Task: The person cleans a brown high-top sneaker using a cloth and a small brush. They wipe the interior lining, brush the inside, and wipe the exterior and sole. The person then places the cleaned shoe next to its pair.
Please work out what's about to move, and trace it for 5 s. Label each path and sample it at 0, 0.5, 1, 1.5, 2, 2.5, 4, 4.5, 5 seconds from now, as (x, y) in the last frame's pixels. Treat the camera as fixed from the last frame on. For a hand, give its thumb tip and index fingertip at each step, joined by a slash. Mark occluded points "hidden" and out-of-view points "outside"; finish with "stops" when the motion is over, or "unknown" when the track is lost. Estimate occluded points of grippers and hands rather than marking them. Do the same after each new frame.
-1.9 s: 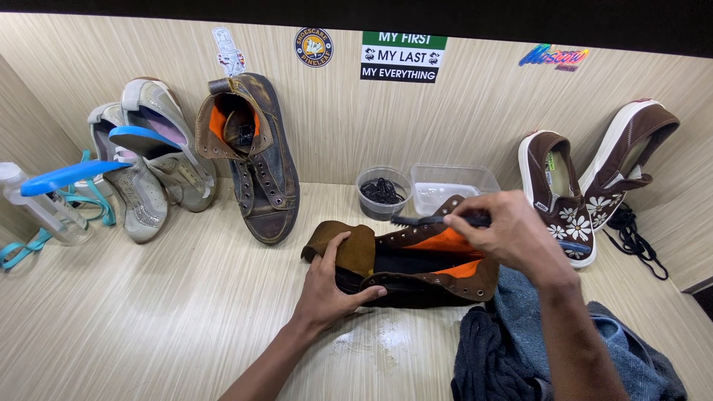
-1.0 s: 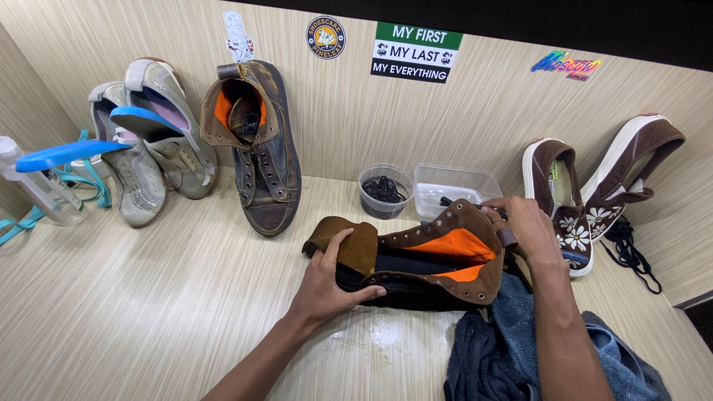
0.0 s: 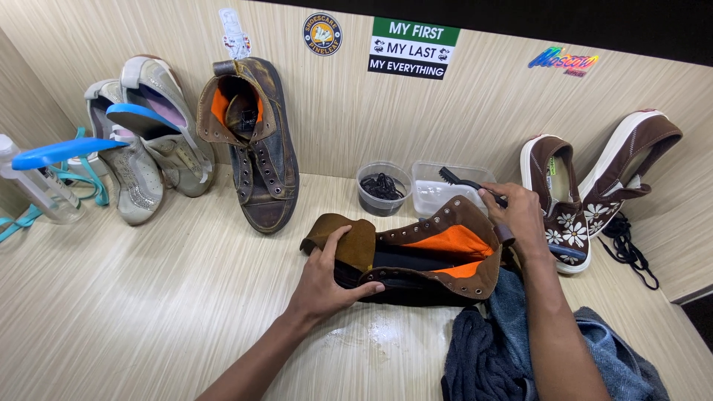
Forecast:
brown high-top sneaker with orange lining: (403, 262) (405, 261) (394, 268) (396, 277) (389, 271) (395, 269) stops
small black brush: (472, 185) (466, 179) (429, 219) (385, 267) (387, 270) (388, 274) (387, 264) (388, 261) (392, 260)
right hand: (482, 192)/(478, 186) (478, 182)/(476, 181) (408, 249)/(403, 251) (389, 267)/(391, 275) (379, 263)/(383, 277) (396, 277)/(390, 273) (393, 264)/(386, 264) (386, 261)/(384, 256) (390, 258)/(389, 253)

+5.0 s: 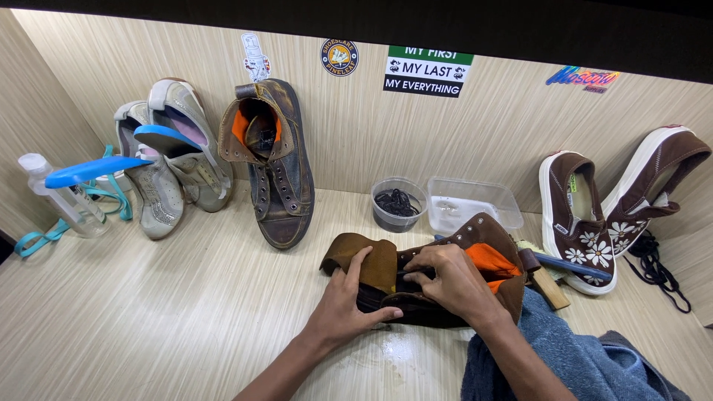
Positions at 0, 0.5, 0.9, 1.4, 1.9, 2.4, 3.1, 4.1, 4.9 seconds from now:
brown high-top sneaker with orange lining: (410, 293) (420, 283) (422, 286) (420, 281) (420, 281) (420, 283) (426, 280) (421, 282) (427, 284)
small black brush: (408, 277) (429, 271) (429, 276) (431, 269) (454, 270) (434, 278) hidden hidden hidden
right hand: (406, 276)/(405, 270) (438, 277)/(439, 274) (447, 276)/(435, 278) (440, 271)/(433, 266) (475, 271)/(467, 274) (461, 278)/(449, 290) (451, 270)/(468, 275) (438, 282)/(452, 279) (444, 283)/(459, 284)

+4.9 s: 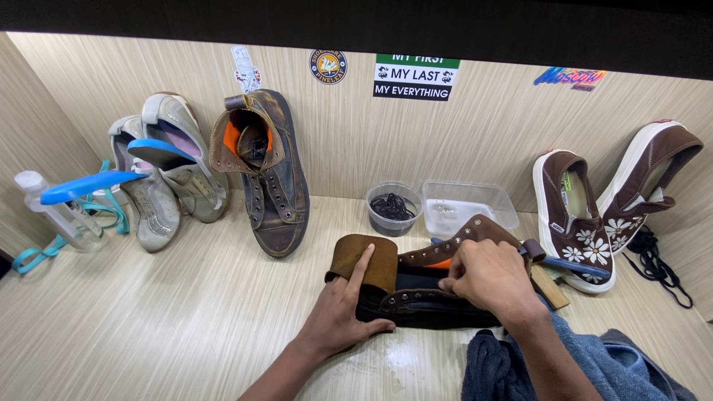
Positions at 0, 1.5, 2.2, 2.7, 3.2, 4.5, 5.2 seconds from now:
brown high-top sneaker with orange lining: (421, 287) (420, 286) (423, 296) (426, 301) (422, 307) (428, 315) (388, 290)
small black brush: hidden hidden hidden hidden (438, 311) (482, 239) (490, 210)
left hand: (398, 329)/(369, 245) (397, 329)/(374, 247) (396, 342)/(379, 256) (408, 347)/(390, 263) (341, 255)/(329, 253) (398, 316)/(400, 269) (360, 281)/(333, 250)
right hand: (439, 285)/(454, 286) (421, 288)/(434, 292) (441, 297)/(456, 290) (455, 309)/(460, 303) (446, 296)/(450, 301) (483, 238)/(483, 224) (498, 219)/(494, 207)

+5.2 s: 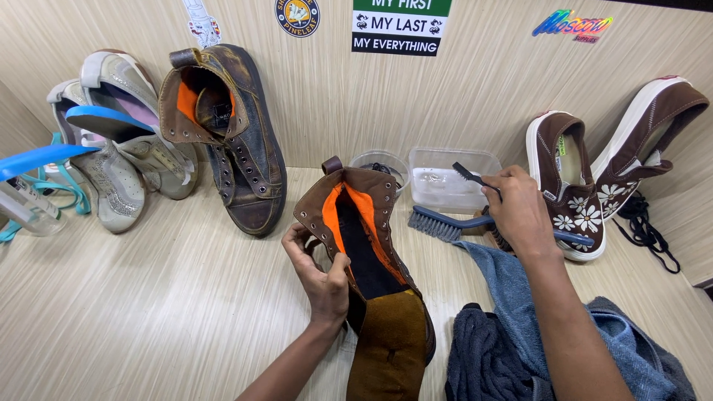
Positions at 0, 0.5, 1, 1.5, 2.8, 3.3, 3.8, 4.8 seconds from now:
small black brush: (479, 179) (472, 187) (464, 190) hidden hidden (369, 243) (382, 266) (446, 226)
left hand: (341, 259)/(311, 227) (336, 236)/(333, 217) (330, 234)/(334, 248) (330, 239)/(331, 248) (337, 245)/(330, 218) (339, 246)/(351, 221) (335, 244)/(334, 206) (336, 245)/(343, 216)
right hand: (488, 189)/(484, 176) (497, 196)/(483, 198) (498, 200)/(487, 199) (386, 275)/(366, 238) (381, 246)/(361, 218) (411, 283)/(392, 274) (426, 308)/(414, 310) (482, 235)/(470, 236)

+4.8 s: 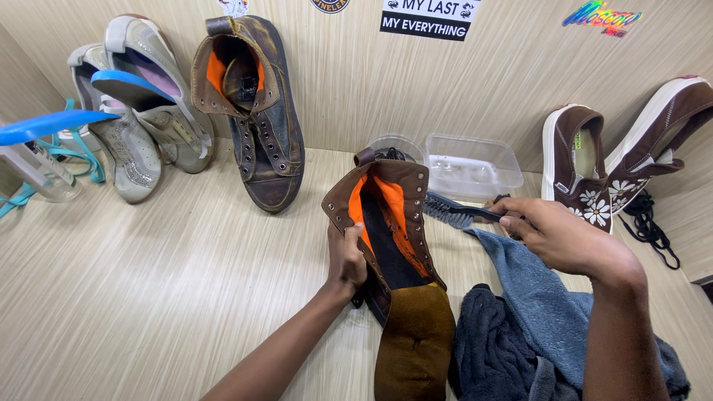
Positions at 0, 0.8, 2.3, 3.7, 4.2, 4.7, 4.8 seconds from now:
brown high-top sneaker with orange lining: (392, 258) (393, 256) (381, 271) (387, 268) stops
small black brush: (468, 209) (446, 237) stops
light blue cloth: (540, 306) (552, 292) (455, 256) (431, 243) (442, 247) (427, 275) (425, 271)
left hand: (357, 223)/(364, 195) (353, 221)/(351, 188) (352, 214)/(360, 198) (353, 215)/(368, 216) (352, 208)/(367, 213) (357, 214)/(367, 223) (357, 215)/(363, 224)
right hand: (501, 221)/(487, 221) (515, 242)/(512, 251) (381, 234)/(381, 234) (393, 254)/(396, 245) (383, 211)/(383, 213) (392, 240)/(396, 229) (379, 227)/(395, 210)

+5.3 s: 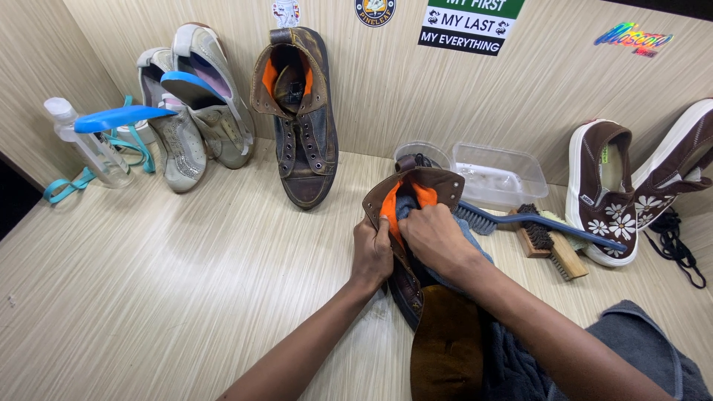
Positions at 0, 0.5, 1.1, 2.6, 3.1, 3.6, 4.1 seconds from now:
brown high-top sneaker with orange lining: (412, 270) (413, 271) (414, 264) (412, 264) (421, 254) (424, 245) (438, 243)
light blue cloth: (466, 245) (441, 271) (472, 273) (550, 306) stops
left hand: (382, 220)/(390, 223) (383, 220)/(392, 220) (382, 220)/(390, 233) (375, 212)/(371, 229) (374, 215)/(379, 222) (335, 197)/(362, 166) (368, 200)/(369, 173)
right hand: (419, 230)/(418, 234) (410, 220)/(414, 218) (451, 253)/(441, 262) (443, 238)/(453, 192) (450, 242)/(427, 199) (449, 209)/(437, 200) (439, 223)/(429, 222)

